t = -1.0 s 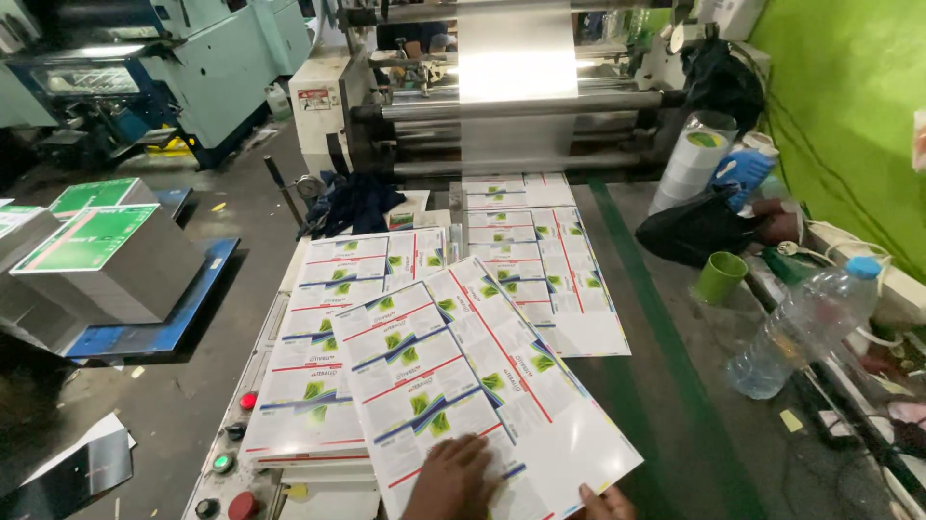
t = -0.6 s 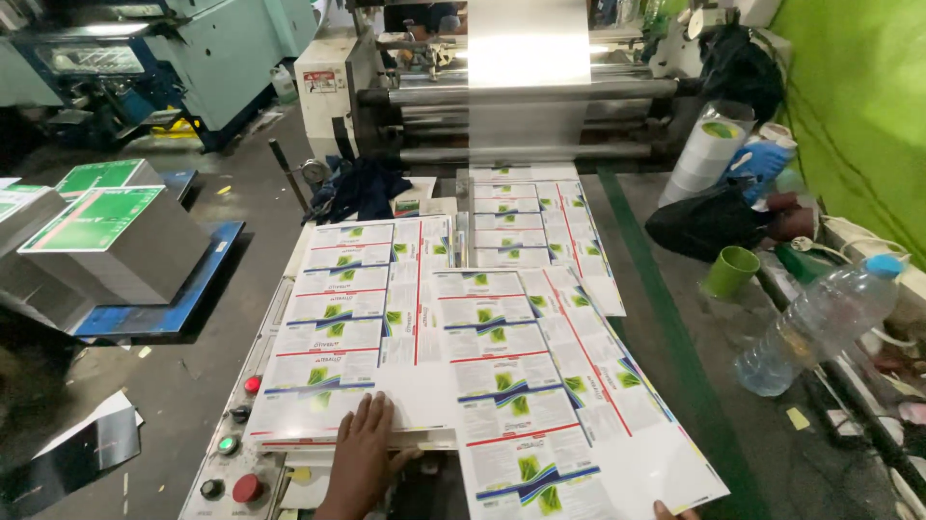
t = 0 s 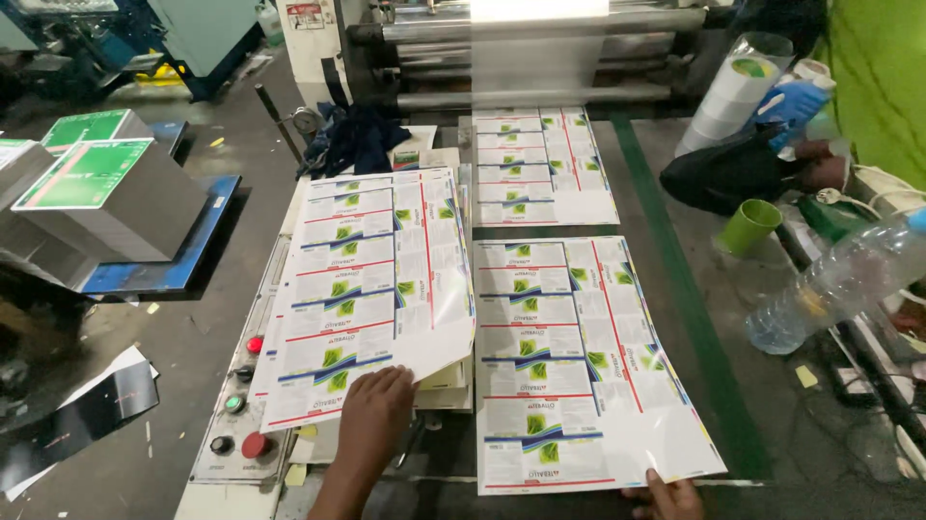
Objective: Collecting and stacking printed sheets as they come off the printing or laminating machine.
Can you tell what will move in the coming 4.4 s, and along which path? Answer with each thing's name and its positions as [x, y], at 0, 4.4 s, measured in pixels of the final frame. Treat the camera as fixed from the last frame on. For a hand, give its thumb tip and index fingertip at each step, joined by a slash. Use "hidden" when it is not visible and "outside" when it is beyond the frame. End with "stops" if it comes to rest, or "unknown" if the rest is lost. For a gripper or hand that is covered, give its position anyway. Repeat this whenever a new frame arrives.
printed label sheet: [376, 292] [548, 174]
left hand: [412, 389]/[408, 377] [405, 395]/[389, 361]

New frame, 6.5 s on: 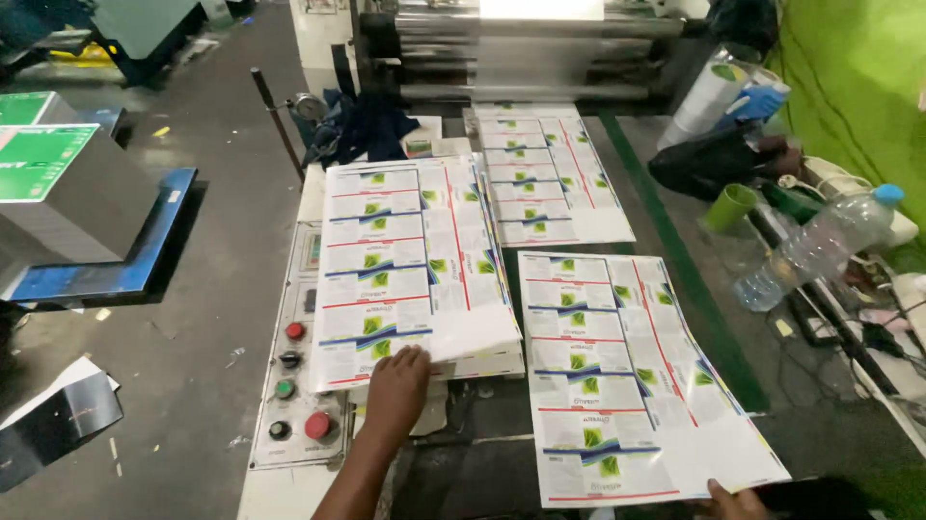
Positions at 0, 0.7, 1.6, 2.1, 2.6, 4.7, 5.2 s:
printed label sheet: [629, 368] [609, 275] [598, 184] [598, 184] [598, 184] hidden hidden
printed label sheet: [409, 267] [575, 267] [676, 311] [670, 318] [665, 324] [776, 125] [776, 125]
printed label sheet: hidden hidden [436, 253] [436, 253] [455, 266] [653, 350] [666, 300]
printed label sheet: hidden hidden hidden hidden hidden [420, 259] [440, 276]
left hand: [424, 371]/[423, 354] [463, 386]/[464, 367] [473, 374]/[461, 336] [455, 369]/[442, 338] [456, 366]/[453, 353] [442, 369]/[436, 347] [457, 373]/[458, 362]
right hand: [709, 489]/[709, 473] [650, 372]/[642, 370] [644, 429]/[640, 416] unknown

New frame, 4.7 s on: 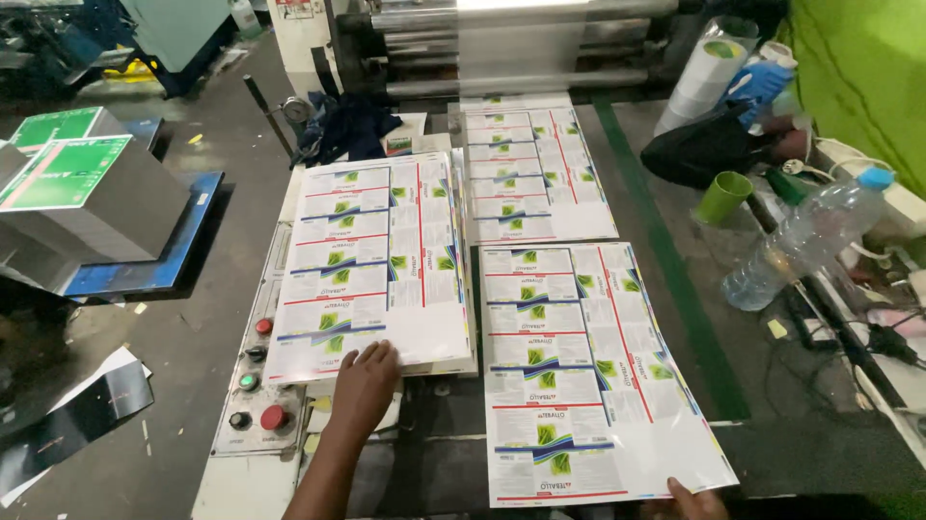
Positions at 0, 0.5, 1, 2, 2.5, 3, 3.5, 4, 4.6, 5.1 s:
printed label sheet: [586, 361] [571, 312] [531, 141] [531, 141] [531, 141] [531, 141] [531, 141] [531, 141] hidden hidden
printed label sheet: [376, 263] [379, 282] [412, 320] [517, 332] [579, 339] [527, 149] stops
printed label sheet: hidden hidden [341, 197] [373, 269] [377, 298] [390, 296] [465, 334] [556, 344] [586, 355] [571, 320]
printed label sheet: hidden hidden hidden hidden hidden hidden [351, 252] [351, 252] [375, 265] [377, 283]
left hand: [396, 372]/[391, 350] [401, 378]/[403, 367] [463, 422]/[460, 406] [398, 374]/[395, 358] [404, 392]/[405, 374] [422, 396]/[417, 372] [532, 457]/[517, 419] [421, 391]/[393, 342] [394, 371]/[393, 354] [413, 395]/[410, 383]
right hand: [671, 483]/[676, 458] [642, 395]/[639, 392] [567, 428]/[562, 411] unknown

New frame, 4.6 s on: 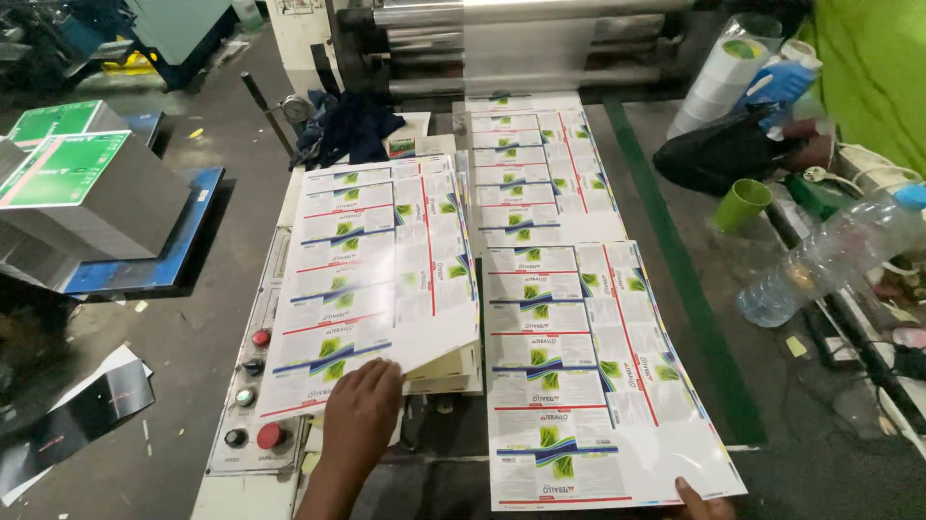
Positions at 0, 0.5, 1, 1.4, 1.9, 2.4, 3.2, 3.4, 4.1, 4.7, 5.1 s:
printed label sheet: [593, 368] [578, 333] [538, 185] [538, 185] [538, 185] [538, 185] [538, 185] [538, 185] [538, 185] hidden hidden
printed label sheet: [376, 286] [378, 304] [411, 336] [472, 360] [580, 358] [595, 373] [540, 190] stops
printed label sheet: hidden hidden [323, 305] [323, 305] [323, 305] [377, 306] [387, 345] [419, 367] [566, 357] [591, 370] [578, 348]
printed label sheet: hidden hidden hidden hidden hidden hidden [336, 210] [336, 210] [336, 210] [374, 287] [375, 306]
left hand: [395, 388]/[395, 369] [415, 411]/[412, 399] [463, 438]/[462, 420] [496, 441]/[489, 412] [407, 407]/[394, 377] [398, 402]/[399, 381] [438, 439]/[438, 415] [486, 456]/[484, 436] [421, 412]/[393, 361] [391, 392]/[388, 374] [402, 414]/[401, 399]
right hand: [669, 472]/[679, 452] [657, 427]/[654, 425] [593, 446]/[589, 432] [595, 440]/[587, 429] [672, 464]/[670, 448] [687, 494]/[690, 476] [635, 448]/[639, 437] [575, 460]/[570, 438] [660, 465]/[657, 450] [687, 491]/[689, 473] [664, 451]/[659, 443]

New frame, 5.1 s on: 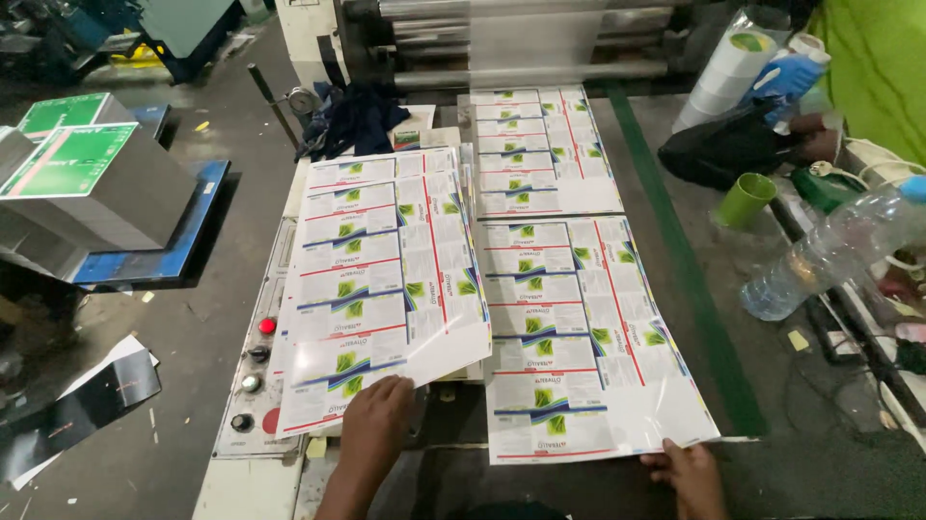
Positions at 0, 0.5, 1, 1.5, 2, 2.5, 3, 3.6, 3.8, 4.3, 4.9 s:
printed label sheet: [582, 332] [556, 151] [556, 151] [556, 151] [556, 151] [556, 151] [556, 151] [556, 151] [556, 151] hidden hidden
printed label sheet: [383, 292] [421, 329] [518, 344] [606, 357] [600, 366] [588, 317] [552, 186] stops
printed label sheet: hidden [361, 272] [361, 272] [361, 272] [379, 290] [402, 305] [487, 357] [587, 359] [612, 377] [602, 405] [547, 160]
printed label sheet: hidden hidden hidden hidden hidden hidden [400, 284] [400, 284] [400, 284] [359, 299] [345, 327]
left hand: [409, 399]/[408, 384] [468, 437]/[466, 424] [458, 395]/[449, 363] [392, 395]/[390, 373] [400, 401]/[398, 382] [429, 411]/[428, 388] [555, 473]/[546, 450] [423, 396]/[395, 346] [397, 396]/[389, 361] [378, 385]/[377, 372] [371, 410]/[375, 387]
right hand: [667, 441]/[662, 433] [613, 442]/[612, 430] [616, 436]/[611, 428] [679, 469]/[684, 448] [685, 488]/[688, 473] [655, 425]/[650, 420] [578, 444]/[567, 429] [679, 448]/[677, 439] [698, 487]/[699, 474] outside/[711, 508] [679, 460]/[682, 447]

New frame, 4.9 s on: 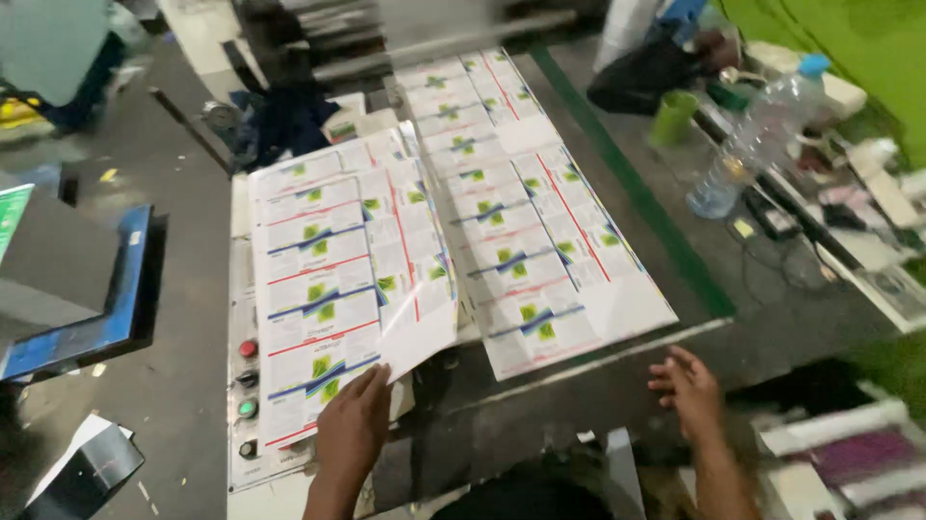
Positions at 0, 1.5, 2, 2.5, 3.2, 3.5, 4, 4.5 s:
printed label sheet: [354, 289] [413, 161] outside outside [548, 200] [570, 191] stops
printed label sheet: hidden [304, 254] [304, 254] [304, 254] [362, 263] [418, 298] [531, 309] hidden
printed label sheet: hidden hidden hidden hidden hidden [355, 331] [355, 331] [401, 310]
left hand: [386, 388]/[384, 365] [438, 383]/[438, 363] [506, 391]/[506, 365] [505, 396]/[499, 372] [426, 361]/[416, 337] [498, 370]/[493, 353] [474, 354]/[466, 332] [424, 367]/[412, 349]

